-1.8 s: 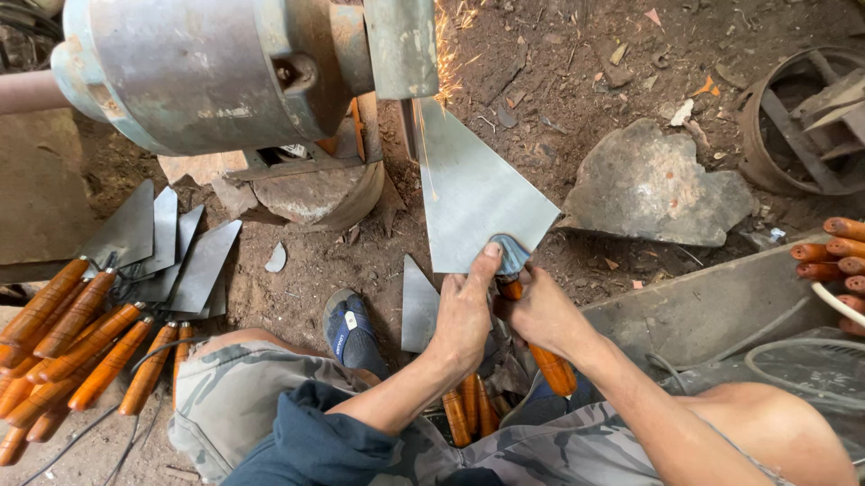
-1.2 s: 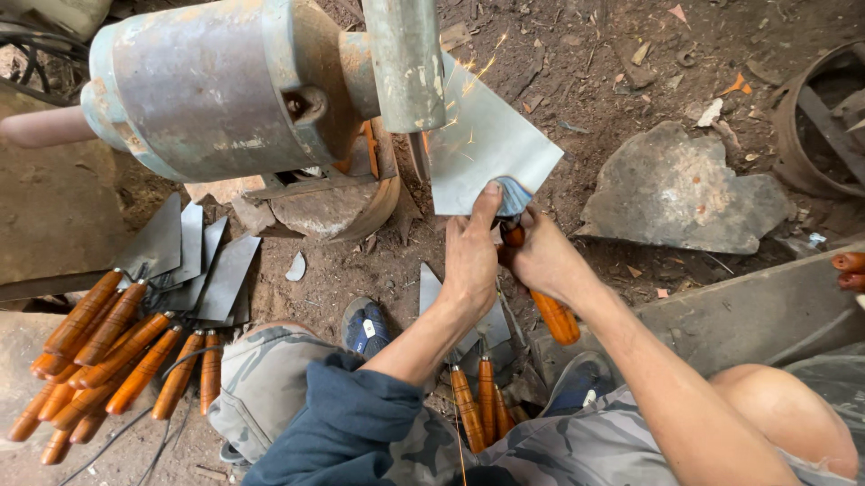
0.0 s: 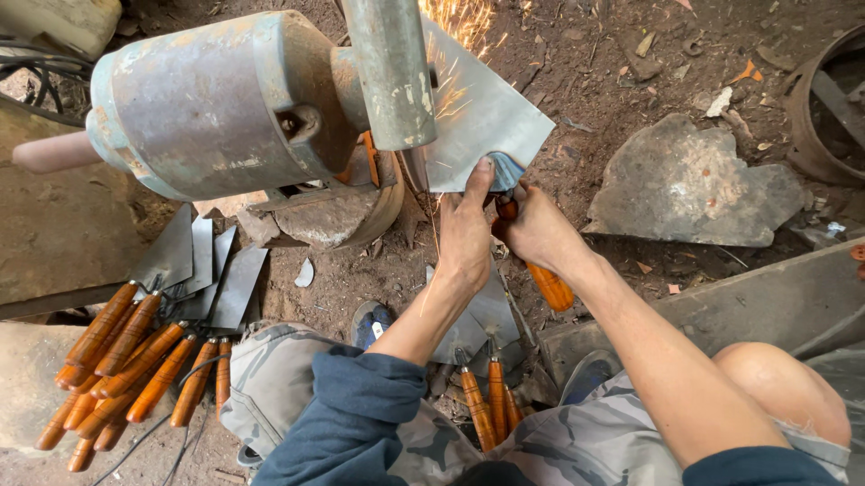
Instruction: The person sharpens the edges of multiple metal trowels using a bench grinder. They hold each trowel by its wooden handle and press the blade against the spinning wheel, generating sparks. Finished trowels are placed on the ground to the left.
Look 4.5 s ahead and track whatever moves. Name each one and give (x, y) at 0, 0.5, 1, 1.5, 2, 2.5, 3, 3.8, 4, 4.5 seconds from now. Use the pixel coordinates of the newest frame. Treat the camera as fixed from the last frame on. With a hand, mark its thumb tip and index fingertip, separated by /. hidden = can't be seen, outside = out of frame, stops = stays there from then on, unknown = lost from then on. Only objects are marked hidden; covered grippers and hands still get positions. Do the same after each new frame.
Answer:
steel trowel with orange wooden handle: (495, 154) (508, 211) (576, 326) (581, 347) (525, 256) (527, 289) (519, 257) (511, 202) (503, 169) (497, 124)
left hand: (482, 167)/(478, 154) (497, 233)/(514, 246) (589, 348)/(587, 317) (602, 357)/(600, 330) (517, 265)/(544, 287) (530, 322)/(535, 372) (518, 283)/(539, 319) (508, 220)/(527, 237) (496, 185)/(511, 191) (487, 134)/(504, 137)
right hand: (500, 220)/(499, 198) (516, 277)/(513, 270) (565, 397)/(570, 405) (570, 416)/(578, 428) (531, 321)/(527, 312) (537, 354)/(531, 349) (530, 321)/(520, 308) (515, 273)/(509, 256) (515, 239)/(506, 224) (504, 200)/(497, 181)

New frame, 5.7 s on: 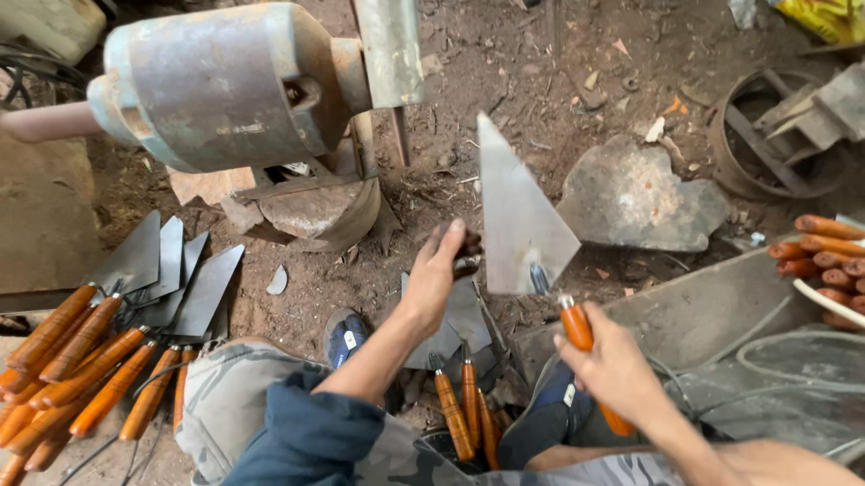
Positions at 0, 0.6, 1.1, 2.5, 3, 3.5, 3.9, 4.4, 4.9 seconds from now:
steel trowel with orange wooden handle: (538, 267) (507, 288) (515, 281) (563, 85) (466, 15) (544, 67) (579, 173) (510, 283) (485, 313)
left hand: (463, 225)/(444, 228) (445, 192)/(458, 206) (449, 185)/(463, 199) (464, 128)/(476, 149) (444, 103)/(471, 116) (460, 126)/(486, 135) (469, 162)/(493, 176) (438, 191)/(446, 196) (450, 211)/(467, 209)
right hand: (556, 338)/(573, 324) (531, 362)/(550, 335) (548, 355)/(567, 323) (648, 75)/(635, 63) unknown

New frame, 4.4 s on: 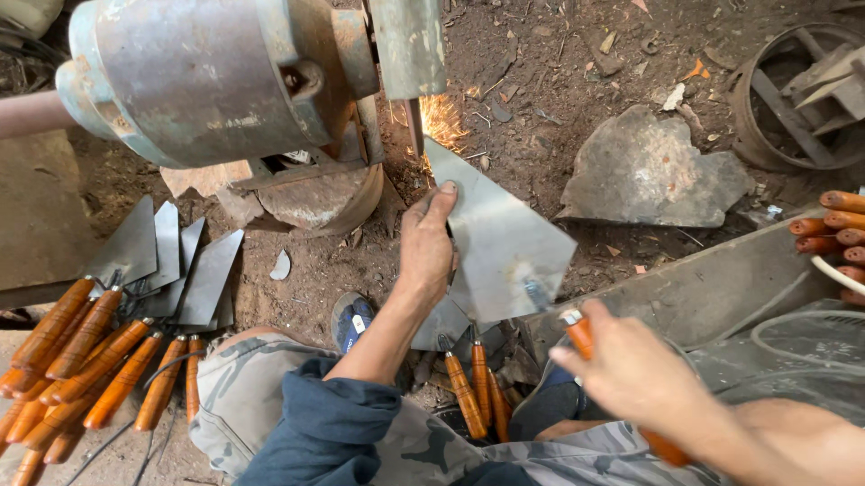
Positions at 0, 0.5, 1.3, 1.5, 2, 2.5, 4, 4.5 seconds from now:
steel trowel with orange wooden handle: (530, 281) (506, 316) (521, 283) (536, 276) (608, 142) (617, 36) (594, 224) (565, 194)
left hand: (451, 184)/(457, 184) (467, 209)/(483, 201) (465, 190)/(475, 196) (470, 186)/(480, 193) (502, 138)/(508, 143) (546, 118)/(557, 119) (526, 283)/(507, 259) (555, 332)/(544, 292)
right hand: (555, 348)/(590, 324) (501, 414)/(517, 391) (518, 332)/(552, 305) (540, 328)/(565, 302) (654, 174)/(641, 154) (642, 63)/(639, 42) (558, 297)/(571, 308) (566, 259)/(543, 265)

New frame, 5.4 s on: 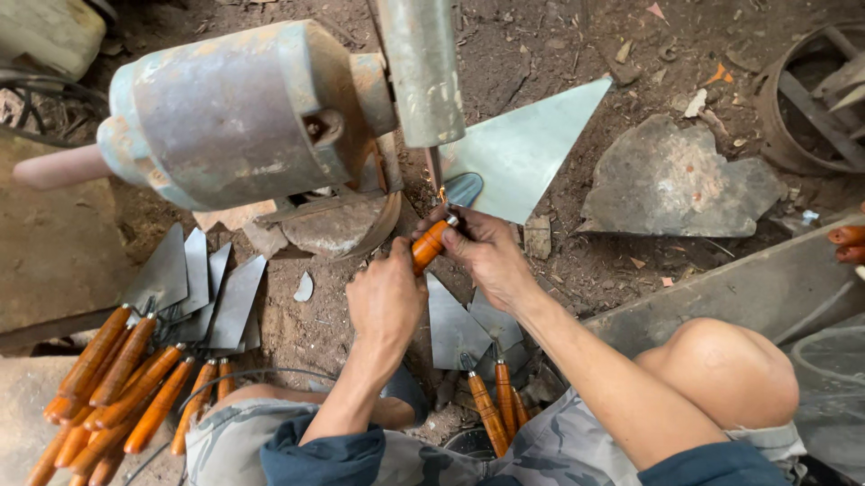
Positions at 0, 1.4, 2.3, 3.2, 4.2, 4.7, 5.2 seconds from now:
steel trowel with orange wooden handle: (480, 182) (473, 170) (475, 138) (536, 227) (474, 156) (475, 160) (537, 264)
left hand: (412, 279)/(400, 255) (416, 261)/(410, 229) (453, 266)/(448, 263) (498, 274)/(510, 305) (455, 211)/(468, 207) (455, 221)/(466, 214) (489, 328)/(473, 299)
right hand: (443, 233)/(430, 220) (441, 215)/(434, 204) (445, 202)/(450, 200) (544, 260)/(526, 239) (485, 120)/(482, 85) (486, 133)/(484, 101) (548, 231)/(534, 204)

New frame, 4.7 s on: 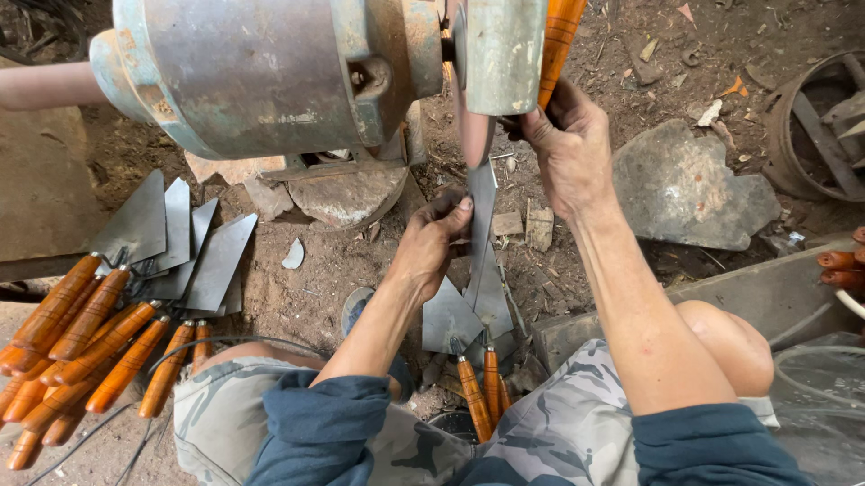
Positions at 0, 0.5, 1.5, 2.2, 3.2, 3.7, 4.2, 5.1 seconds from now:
steel trowel with orange wooden handle: (493, 142) (546, 258) (471, 326) (476, 343) stops
steel trowel with orange wooden handle: hidden hidden (161, 304) (178, 306) outside (722, 300) (599, 214) (544, 127)
left hand: (469, 202)/(478, 197) (494, 316)/(478, 285) (186, 333)/(175, 322) (199, 313)/(178, 316) (39, 326)/(32, 323) (652, 432)/(608, 365) (589, 207)/(590, 229) (529, 135)/(521, 140)
right hand: (524, 110)/(523, 77) (576, 222)/(561, 192) (510, 391)/(480, 376) (558, 398)/(530, 361) (534, 355)/(525, 316) (643, 360)/(617, 344) (563, 271)/(564, 270) (531, 193)/(528, 183)

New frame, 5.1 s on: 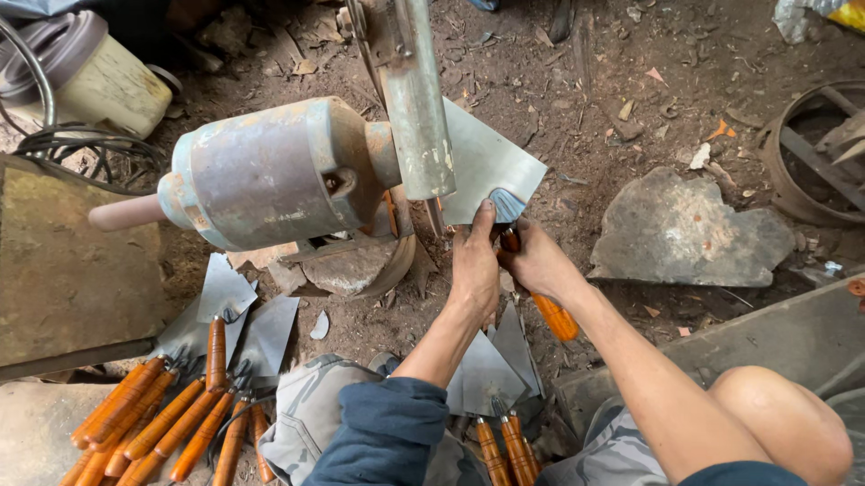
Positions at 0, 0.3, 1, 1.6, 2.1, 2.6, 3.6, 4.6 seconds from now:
steel trowel with orange wooden handle: (497, 197) (498, 208) (510, 256) (497, 195) (495, 200) (510, 272) (523, 316) (501, 202)
left hand: (483, 206)/(487, 207) (484, 219)/(490, 219) (498, 269)/(508, 277) (482, 207)/(496, 205) (482, 213)/(486, 209) (497, 288)/(501, 297) (511, 340)/(519, 348) (488, 212)/(501, 209)
right hand: (499, 252)/(499, 243) (500, 265)/(497, 251) (516, 309)/(511, 298) (501, 253)/(501, 238) (499, 255)/(506, 254) (518, 321)/(519, 327) (529, 364)/(529, 372) (504, 257)/(504, 241)

